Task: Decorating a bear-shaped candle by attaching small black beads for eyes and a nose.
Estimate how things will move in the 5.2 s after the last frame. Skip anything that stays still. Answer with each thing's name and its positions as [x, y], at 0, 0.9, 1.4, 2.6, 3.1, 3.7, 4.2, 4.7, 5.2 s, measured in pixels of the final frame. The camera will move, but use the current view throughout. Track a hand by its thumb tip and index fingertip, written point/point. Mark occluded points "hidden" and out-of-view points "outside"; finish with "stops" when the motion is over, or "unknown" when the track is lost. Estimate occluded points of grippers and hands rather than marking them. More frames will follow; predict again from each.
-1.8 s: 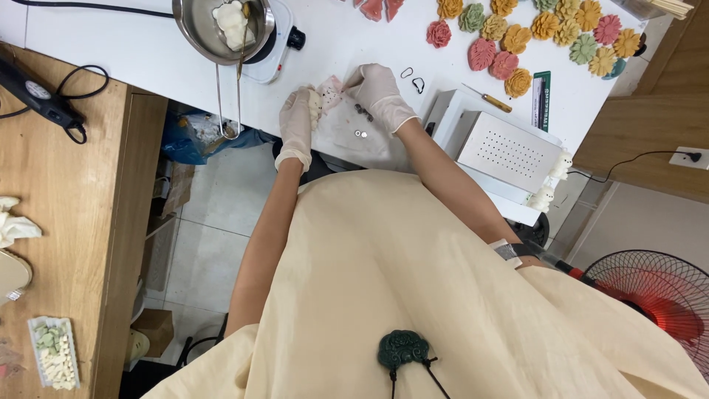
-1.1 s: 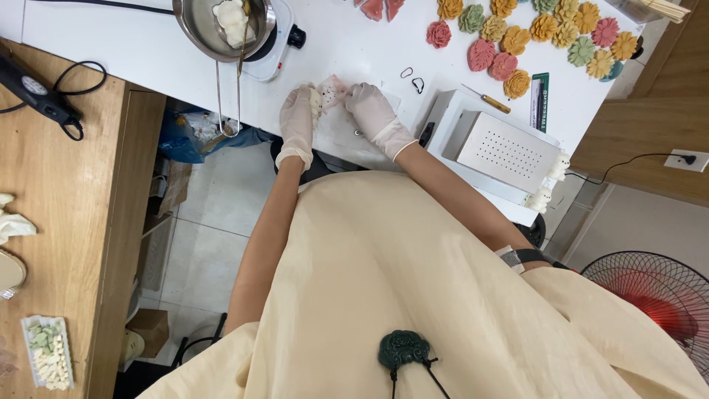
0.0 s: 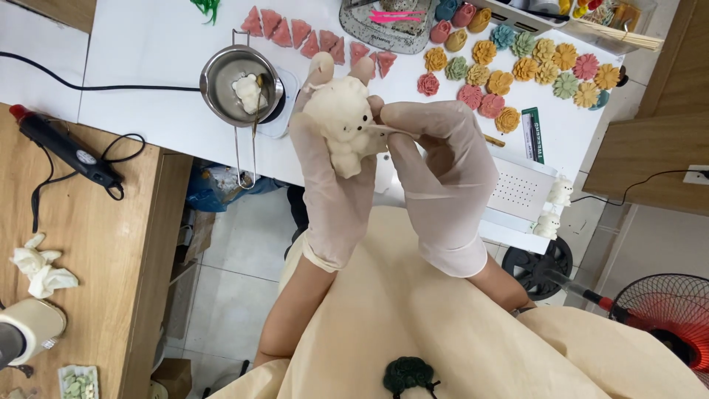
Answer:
white bear-shaped candle: [342, 122] [334, 176] [331, 175] [334, 87] [331, 97] stops
left hand: [290, 124]/[319, 67] [338, 174]/[332, 135] [337, 174]/[324, 138] [271, 112]/[295, 39] [280, 132]/[295, 53] [276, 134]/[293, 54] [275, 134]/[292, 54] [277, 132]/[294, 57] [278, 134]/[297, 59]
right hand: [396, 140]/[402, 125] [349, 136]/[342, 130] [343, 134]/[339, 128] [380, 103]/[389, 94] [375, 111]/[386, 108] [378, 114]/[385, 108] [379, 116]/[386, 110] [381, 117]/[389, 111] [385, 116]/[391, 109]

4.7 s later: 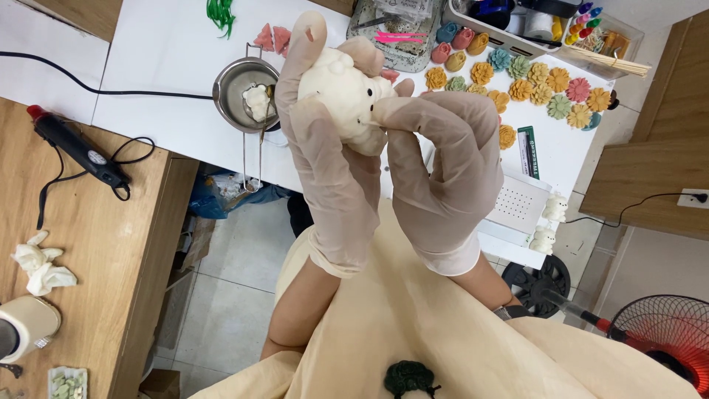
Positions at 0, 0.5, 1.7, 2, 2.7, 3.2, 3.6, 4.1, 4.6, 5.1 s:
left hand: [300, 127]/[315, 63] [300, 128]/[317, 65] [303, 127]/[316, 68] [310, 127]/[316, 74] [314, 124]/[324, 76] [313, 121]/[324, 75] [314, 121]/[324, 76] [316, 115]/[324, 77] [310, 119]/[319, 75] [309, 116]/[317, 74]
right hand: [391, 119]/[399, 112] [395, 118]/[402, 110] [391, 117]/[396, 109] [389, 113]/[392, 107] [394, 114]/[387, 115] stops

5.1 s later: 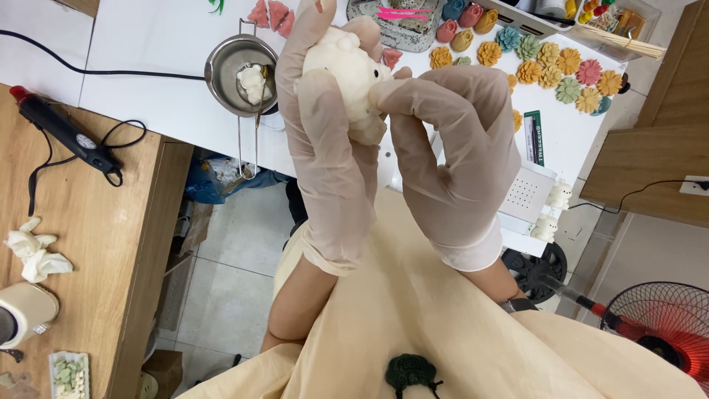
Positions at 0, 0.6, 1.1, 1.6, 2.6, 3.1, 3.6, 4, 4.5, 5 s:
white bear-shaped candle: [349, 81] [351, 84] [351, 83] [350, 83] [347, 84] [301, 160] [312, 167] [319, 165] stops
small pointed glue tube: hidden hidden hidden hidden hidden [394, 114] [353, 141] [345, 139] hidden hidden
left hand: [311, 102]/[320, 54] [311, 105]/[322, 48] [311, 106]/[324, 55] [312, 112]/[326, 56] [306, 105]/[318, 54] [281, 136]/[295, 116] [304, 148]/[322, 148] [313, 145]/[324, 146] stops
right hand: [397, 101]/[395, 98] [408, 96]/[409, 96] [402, 100]/[404, 100] [404, 96]/[405, 95] [397, 104]/[398, 106] [386, 115]/[391, 99] [357, 143]/[353, 136] [342, 139]/[344, 132] [341, 144]/[344, 140] [347, 144]/[348, 136]

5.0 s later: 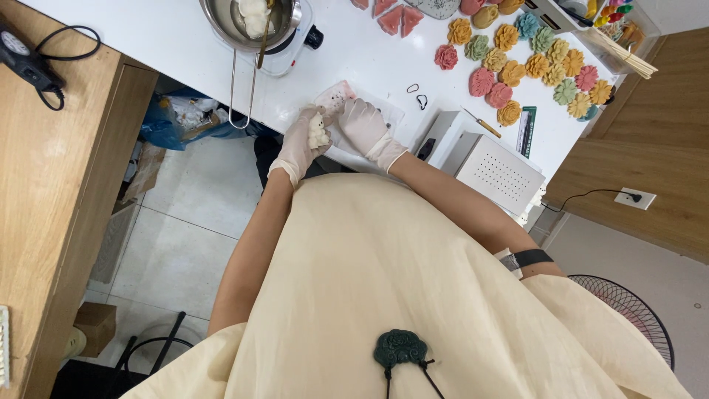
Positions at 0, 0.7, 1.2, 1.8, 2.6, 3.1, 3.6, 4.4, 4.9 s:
white bear-shaped candle: [318, 131] [351, 127] [421, 135] [427, 147] [425, 150] [413, 140] [352, 113] [314, 119] [320, 126]
small pointed glue tube: hidden [412, 118] hidden hidden hidden [462, 136] [422, 85] [354, 103] [402, 110]
left hand: [313, 107]/[323, 109] [325, 97]/[364, 89] [405, 103]/[424, 60] [432, 108]/[435, 70] [426, 117]/[436, 74] [404, 100]/[434, 69] [333, 76]/[370, 53] [306, 97]/[318, 100] [310, 98]/[331, 98]
right hand: [351, 113]/[355, 105] [412, 131]/[405, 117] [469, 121]/[468, 120] [480, 129]/[482, 131] [473, 136]/[476, 136] [473, 140]/[479, 129] [418, 97]/[426, 78] [351, 106]/[354, 108] [390, 115]/[388, 103]

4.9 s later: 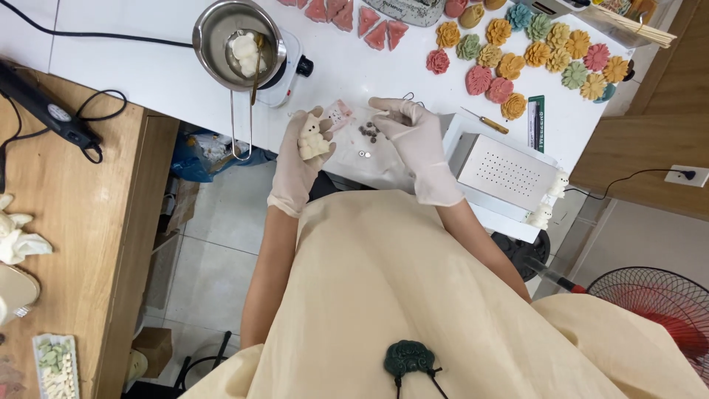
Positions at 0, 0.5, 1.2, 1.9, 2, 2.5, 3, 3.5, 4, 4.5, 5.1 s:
white bear-shaped candle: [312, 139] [354, 129] [372, 154] [375, 157] [375, 158] [377, 159] [379, 159] [377, 160] [377, 160] [374, 161] [361, 153]
left hand: [299, 114]/[320, 111] [326, 102]/[366, 63] [342, 135]/[388, 92] [350, 134]/[390, 91] [349, 133]/[391, 94] [349, 134]/[393, 102] [350, 137]/[394, 99] [349, 131]/[396, 98] [348, 130]/[395, 97] [345, 128]/[394, 84] [348, 131]/[381, 96]
right hand: [376, 121]/[374, 109] [395, 126]/[407, 89] [409, 146]/[415, 138] [413, 147]/[418, 141] [412, 146]/[417, 144] [421, 151]/[420, 151] [419, 148]/[421, 145] [420, 149]/[424, 150] [420, 151]/[422, 146] [413, 149]/[418, 147] [409, 148]/[415, 140]

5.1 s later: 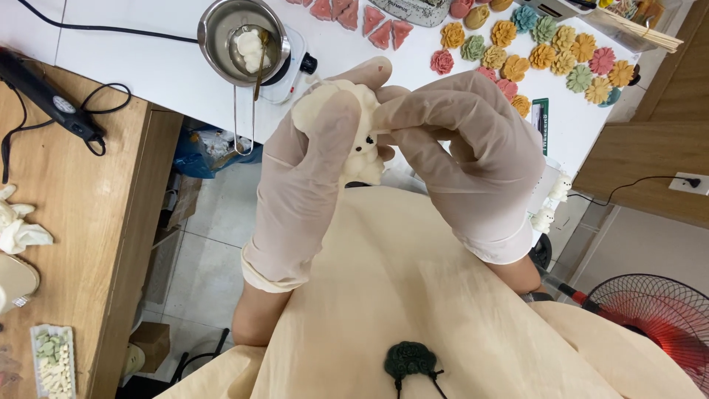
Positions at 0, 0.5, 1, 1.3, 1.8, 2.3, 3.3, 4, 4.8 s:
white bear-shaped candle: [354, 130] [354, 131] [356, 132] [356, 133] [355, 133] [356, 133] [352, 128] [354, 130] [297, 140]
left hand: [339, 102]/[376, 73] [348, 106]/[380, 78] [352, 106]/[382, 79] [353, 106]/[381, 79] [351, 105]/[381, 79] [344, 99]/[378, 80] [357, 107]/[376, 78] [357, 105]/[380, 78] [287, 108]/[309, 115]
right hand: [404, 127]/[409, 117] [401, 132]/[402, 118] [406, 137]/[410, 127] [405, 136]/[411, 131] [401, 134]/[404, 128] [405, 134]/[410, 129] [400, 127]/[409, 116] [399, 137]/[403, 126] [362, 107]/[358, 98]

